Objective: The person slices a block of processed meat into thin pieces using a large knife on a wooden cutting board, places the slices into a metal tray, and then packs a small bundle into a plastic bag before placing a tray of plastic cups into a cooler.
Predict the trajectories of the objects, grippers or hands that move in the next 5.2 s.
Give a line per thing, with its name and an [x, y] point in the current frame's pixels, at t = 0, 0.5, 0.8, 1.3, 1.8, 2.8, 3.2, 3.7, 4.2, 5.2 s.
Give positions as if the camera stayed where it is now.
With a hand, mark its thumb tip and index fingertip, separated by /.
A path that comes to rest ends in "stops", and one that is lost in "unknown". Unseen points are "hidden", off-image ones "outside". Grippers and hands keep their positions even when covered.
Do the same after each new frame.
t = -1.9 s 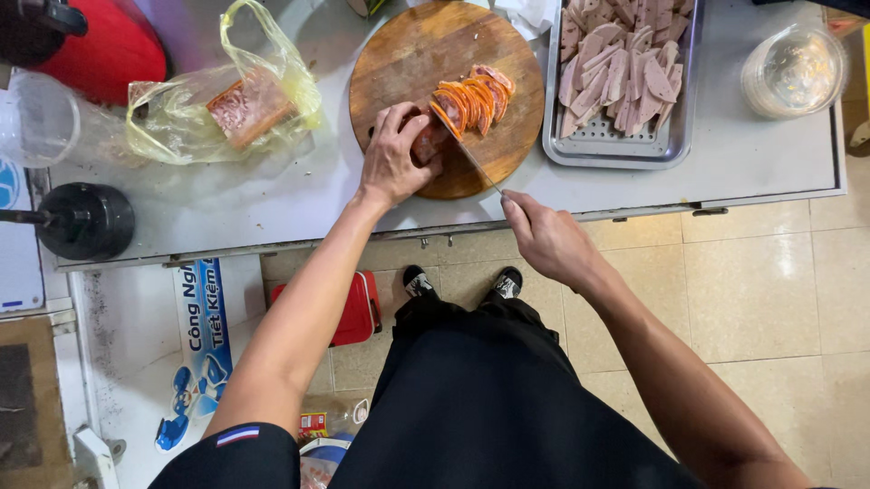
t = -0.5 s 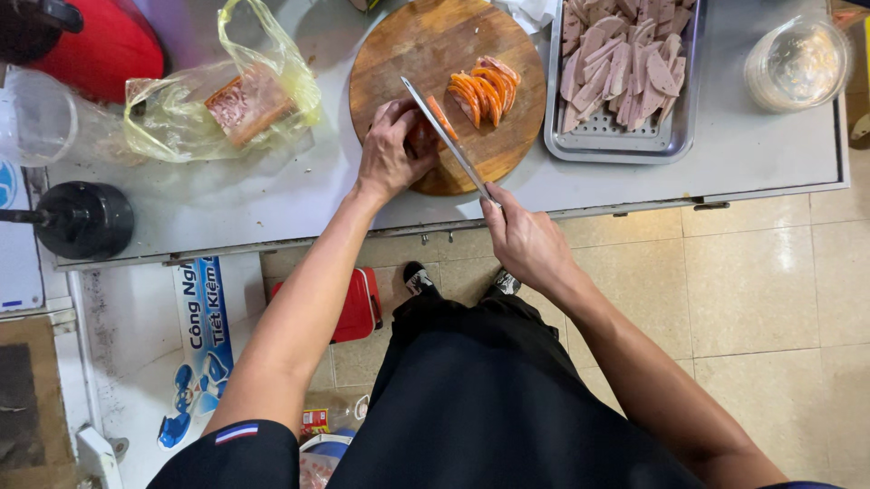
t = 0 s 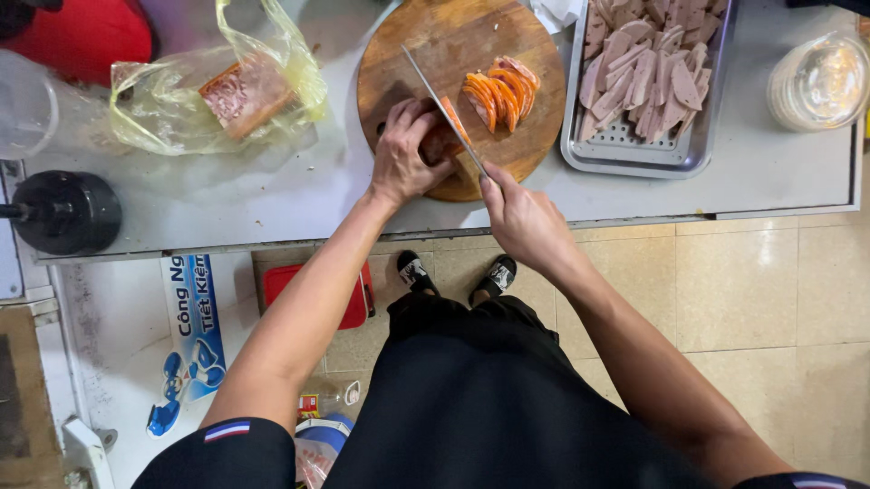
large cleaver with wooden handle: [459, 134] [465, 155] [453, 128] [487, 171] [470, 167] [464, 153] [476, 162] [470, 167] [458, 139] [498, 149]
left hand: [452, 159]/[438, 113] [442, 156]/[433, 115] [442, 155]/[431, 115] [441, 155]/[433, 114] [440, 159]/[434, 114] [441, 160]/[428, 118] [440, 150]/[432, 108] [442, 155]/[433, 110] [448, 150]/[433, 107] [436, 152]/[429, 112]
right hand: [486, 182]/[488, 165] [493, 213]/[496, 192] [478, 176]/[482, 159] [513, 219]/[513, 201] [502, 228]/[505, 206] [490, 203]/[490, 183] [505, 217]/[507, 195] [502, 226]/[503, 203] [488, 193]/[488, 173] [517, 201]/[515, 183]

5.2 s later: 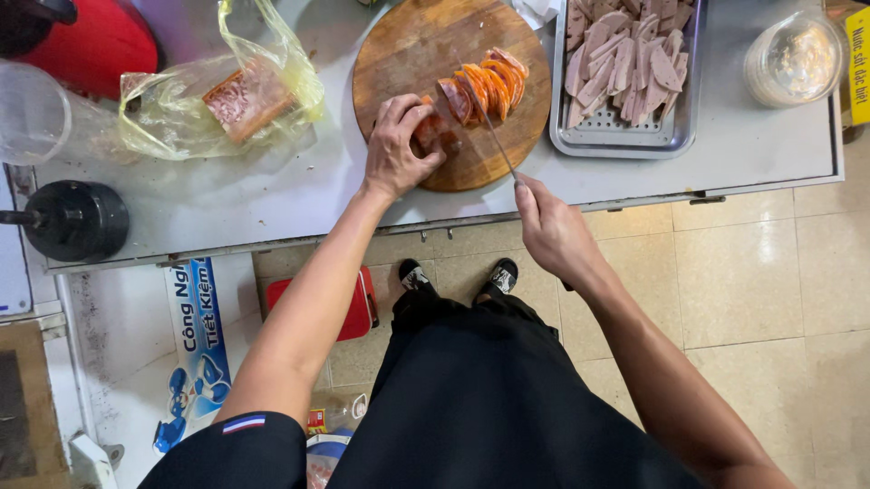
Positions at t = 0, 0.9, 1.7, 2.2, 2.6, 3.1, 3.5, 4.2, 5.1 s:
large cleaver with wooden handle: [498, 143] [458, 141] [464, 146] [477, 161] [484, 152] [462, 151] [449, 128] [450, 120] [464, 150]
right hand: [518, 192]/[516, 176] [487, 187]/[487, 171] [490, 191]/[490, 178] [508, 214]/[508, 199] [508, 199]/[507, 184] [492, 204]/[493, 186] [474, 166]/[474, 156] [477, 166]/[476, 155] [497, 205]/[496, 185]

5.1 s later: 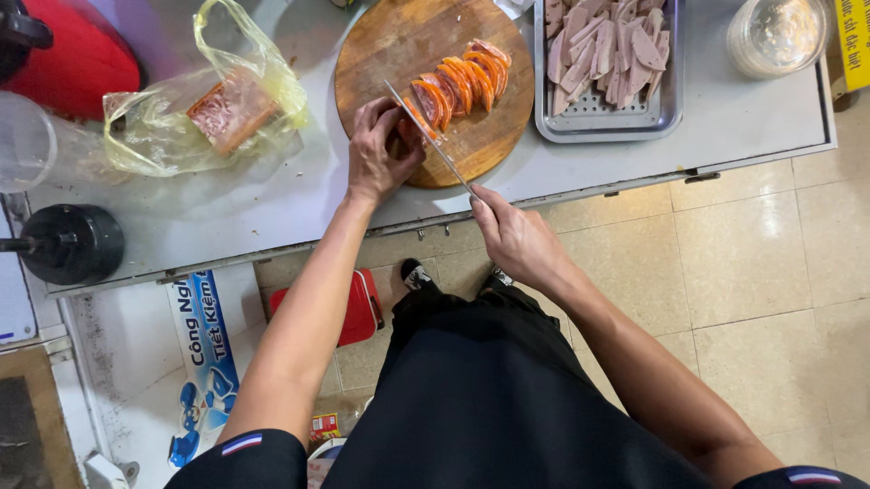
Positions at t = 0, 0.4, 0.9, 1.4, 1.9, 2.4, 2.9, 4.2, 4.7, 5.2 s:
large cleaver with wooden handle: [440, 152] [425, 130] [427, 130] [476, 142] [443, 156] [507, 133] [438, 155] [423, 124] [454, 150] [466, 172]
right hand: [477, 205]/[476, 185] [455, 167]/[455, 159] [456, 168]/[457, 157] [507, 186]/[502, 179] [481, 206]/[481, 187] [536, 162]/[521, 195] [474, 203]/[475, 183] [454, 165]/[454, 155] [491, 196]/[487, 184] [506, 212]/[501, 201]

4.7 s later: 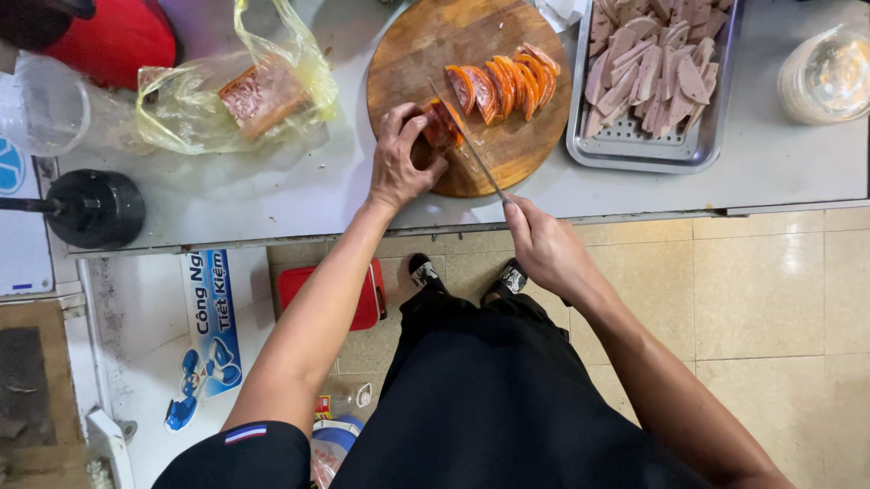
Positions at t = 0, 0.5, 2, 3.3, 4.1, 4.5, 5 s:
large cleaver with wooden handle: [478, 158] [488, 180] [458, 137] [467, 164] [455, 138] [477, 167] [461, 143]
right hand: [511, 208]/[508, 195] [525, 226]/[520, 212] [487, 178]/[485, 173] [499, 214]/[497, 195] [484, 174]/[481, 161] [510, 211]/[506, 196] [490, 183]/[490, 178]

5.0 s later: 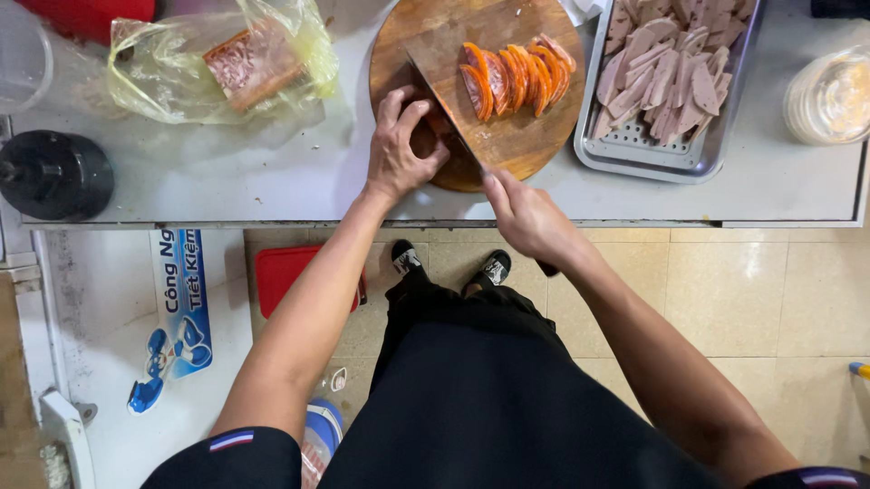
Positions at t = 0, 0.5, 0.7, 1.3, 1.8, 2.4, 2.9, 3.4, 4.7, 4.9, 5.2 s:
large cleaver with wooden handle: [462, 133] [491, 146] [496, 156] [481, 146] [487, 146] [480, 133] [505, 154] [490, 156] [493, 157] [503, 147] [495, 166]
orange-skinned meat block: [436, 122] [459, 117] [460, 116] [455, 117] [459, 113] [456, 120] [454, 116] [456, 115] [460, 121] [457, 116] [455, 115]
left hand: [443, 145]/[427, 106] [461, 138]/[451, 98] [462, 141]/[450, 98] [458, 141]/[450, 97] [460, 140]/[453, 98] [463, 142]/[452, 104] [459, 140]/[448, 104] [457, 138]/[447, 98] [458, 143]/[447, 107] stops
right hand: [491, 178]/[488, 172] [519, 200]/[514, 182] [520, 204]/[515, 183] [511, 205]/[509, 185] [510, 197]/[507, 180] [507, 172]/[499, 176] [534, 207]/[528, 198] [514, 211]/[510, 189] [518, 195]/[511, 187] [531, 202]/[522, 192] [525, 213]/[519, 202]

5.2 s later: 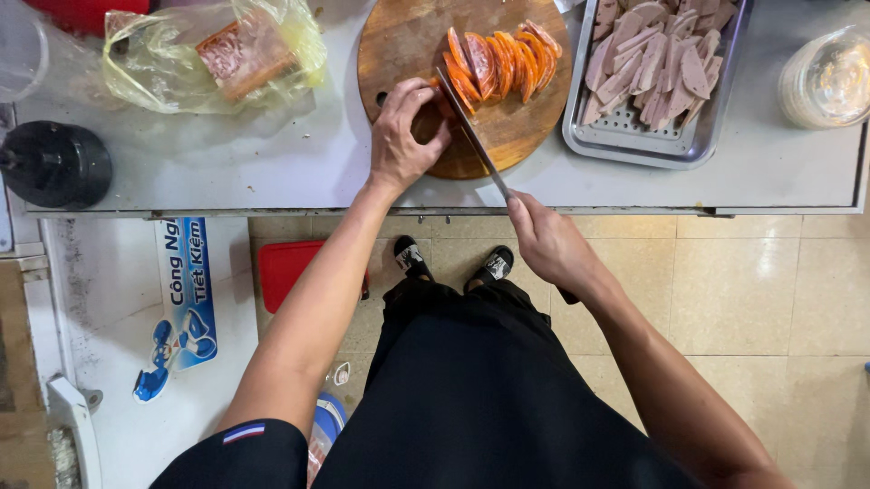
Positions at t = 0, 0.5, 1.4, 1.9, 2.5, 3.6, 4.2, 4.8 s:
large cleaver with wooden handle: [481, 152] [486, 145] [477, 149] [472, 138] [460, 115] [491, 150] [488, 150] [461, 118]
left hand: [445, 128]/[431, 94] [447, 127]/[431, 95] [448, 130]/[434, 91] [449, 130]/[434, 93] [448, 125]/[430, 91] [452, 122]/[433, 89] [446, 114]/[430, 86] [446, 107]/[428, 79]
right hand: [510, 198]/[507, 189] [519, 200]/[515, 190] [501, 197]/[500, 180] [496, 183]/[495, 166] [488, 162]/[486, 157] [526, 204]/[523, 190] [525, 203]/[522, 197] [487, 172]/[486, 159]

